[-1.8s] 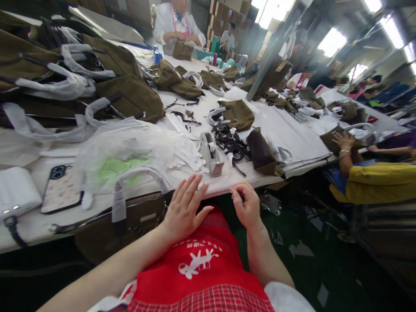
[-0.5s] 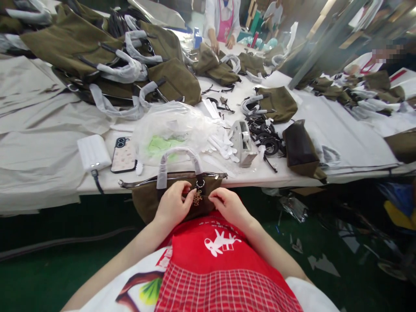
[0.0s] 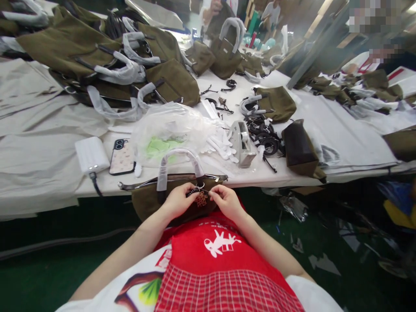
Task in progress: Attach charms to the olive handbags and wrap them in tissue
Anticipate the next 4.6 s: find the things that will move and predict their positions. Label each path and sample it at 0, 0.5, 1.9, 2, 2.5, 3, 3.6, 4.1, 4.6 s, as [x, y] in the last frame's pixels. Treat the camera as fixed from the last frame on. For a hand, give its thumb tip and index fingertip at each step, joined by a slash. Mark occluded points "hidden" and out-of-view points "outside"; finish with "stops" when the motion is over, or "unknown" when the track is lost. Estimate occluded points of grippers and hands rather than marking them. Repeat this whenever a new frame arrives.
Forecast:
right hand: [210, 194]/[209, 197] [212, 194]/[213, 197] [205, 192]/[203, 195] [204, 192]/[202, 194] [204, 192]/[201, 194] [203, 192]/[200, 195] [202, 193]/[198, 196] [203, 192]/[203, 198] [202, 193]/[204, 199]

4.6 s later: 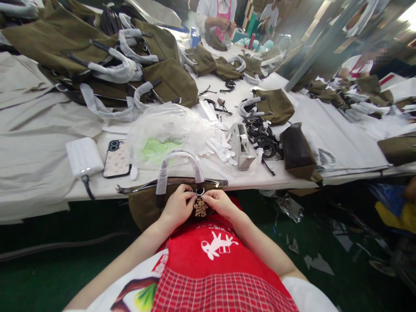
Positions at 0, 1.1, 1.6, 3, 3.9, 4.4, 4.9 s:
gold charm with braided cord: [200, 205] [196, 199] [196, 199] [201, 194] [201, 198] [199, 194] [197, 190]
left hand: [196, 196]/[199, 198] [193, 196]/[192, 204] [194, 194]/[198, 199] [200, 190]/[199, 192] [193, 191]/[195, 194] [198, 190]/[198, 191] [196, 190]/[196, 189]
right hand: [200, 197]/[203, 203] [198, 199]/[194, 197] [200, 199]/[201, 206] [208, 191]/[206, 186] [207, 190]/[204, 191] [202, 184]/[201, 188] [199, 186]/[199, 190]

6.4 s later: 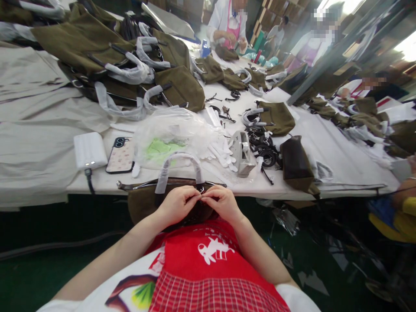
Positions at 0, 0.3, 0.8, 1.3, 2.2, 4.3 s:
gold charm with braided cord: [201, 195] [201, 195] [200, 196] [200, 197] [199, 205] hidden
left hand: [200, 197]/[201, 202] [199, 196]/[200, 203] [199, 198]/[198, 205] [200, 203]/[197, 212] [199, 198]/[196, 201] unknown
right hand: [202, 199]/[201, 199] [201, 199]/[201, 201] [200, 201]/[199, 202] [197, 206]/[196, 205] [199, 200]/[199, 202] [215, 123]/[213, 120]

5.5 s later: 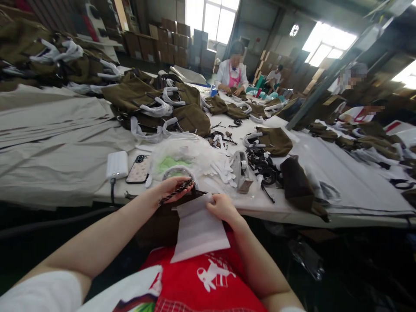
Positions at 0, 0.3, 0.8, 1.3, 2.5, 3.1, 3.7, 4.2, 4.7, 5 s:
gold charm with braided cord: [183, 186] [186, 198] [186, 195] [187, 198] [190, 201] [181, 197] [183, 210] [182, 213] stops
white tissue sheet: [198, 229] [176, 235] [184, 223] [181, 222] [183, 227] [179, 218] [179, 223] [177, 226] [178, 224] [180, 223]
left hand: [191, 181]/[193, 185] [197, 187]/[194, 191] [192, 192]/[188, 193] [179, 188]/[174, 184] [195, 198]/[194, 194] [191, 192]/[191, 190] [191, 194]/[192, 195] [187, 193]/[188, 193] [190, 187]/[190, 189] [190, 193]/[191, 189]
right hand: [207, 204]/[207, 209] [196, 197]/[196, 206] [201, 190]/[196, 199] [203, 191]/[198, 196] [198, 191]/[201, 196] [196, 189]/[193, 193] [191, 187]/[191, 198] [189, 194]/[191, 201] [192, 192]/[193, 199] [194, 190]/[193, 201]

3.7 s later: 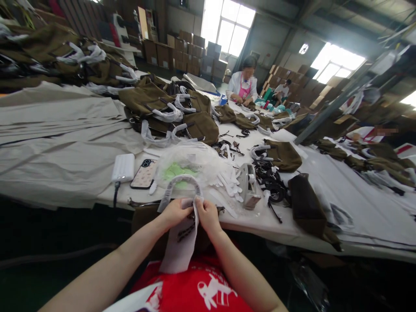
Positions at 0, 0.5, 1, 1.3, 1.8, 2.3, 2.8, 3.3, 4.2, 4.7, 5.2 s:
gold charm with braided cord: [187, 224] [185, 227] [183, 227] [183, 228] [185, 231] [179, 232] [181, 232] [182, 232] [183, 234] [174, 234] [172, 241]
white tissue sheet: [181, 238] [179, 241] [180, 238] [182, 238] [179, 244] [177, 237] [178, 239] [178, 238] [178, 241] [172, 239] [168, 242]
piece of clear tape: hidden hidden hidden hidden hidden hidden [256, 191] [256, 204] [200, 205] [197, 206] hidden
left hand: [196, 207]/[197, 208] [193, 206]/[194, 205] [196, 199]/[196, 200] [196, 206]/[196, 200] [201, 212]/[196, 216] [202, 210]/[199, 211] [202, 211]/[200, 210] [203, 211]/[200, 211] [202, 211]/[201, 210] [195, 210]/[196, 213] [193, 213]/[191, 221]
right hand: [197, 199]/[195, 210] [194, 206]/[196, 214] [197, 204]/[197, 212] [199, 202]/[198, 213] [203, 203]/[203, 215] [220, 196]/[219, 197] [256, 192]/[254, 193] [257, 202]/[254, 206] [200, 204]/[202, 211] [197, 204]/[205, 218] [190, 214]/[191, 215]

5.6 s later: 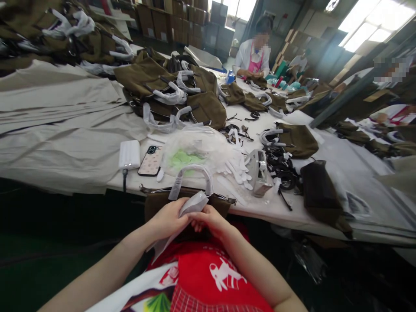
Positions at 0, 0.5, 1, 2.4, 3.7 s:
white tissue sheet: [183, 218] [196, 201] [194, 205] [192, 215] [193, 218]
piece of clear tape: hidden hidden hidden [270, 182] [226, 199]
left hand: [190, 215]/[195, 201] [190, 213]/[197, 198] [186, 212]/[184, 191] [200, 206]/[200, 206] [204, 208]/[204, 208]
right hand: [190, 210]/[190, 218] [194, 203]/[195, 215] [204, 194]/[204, 205] [271, 180]/[269, 183] [230, 198]/[229, 203]

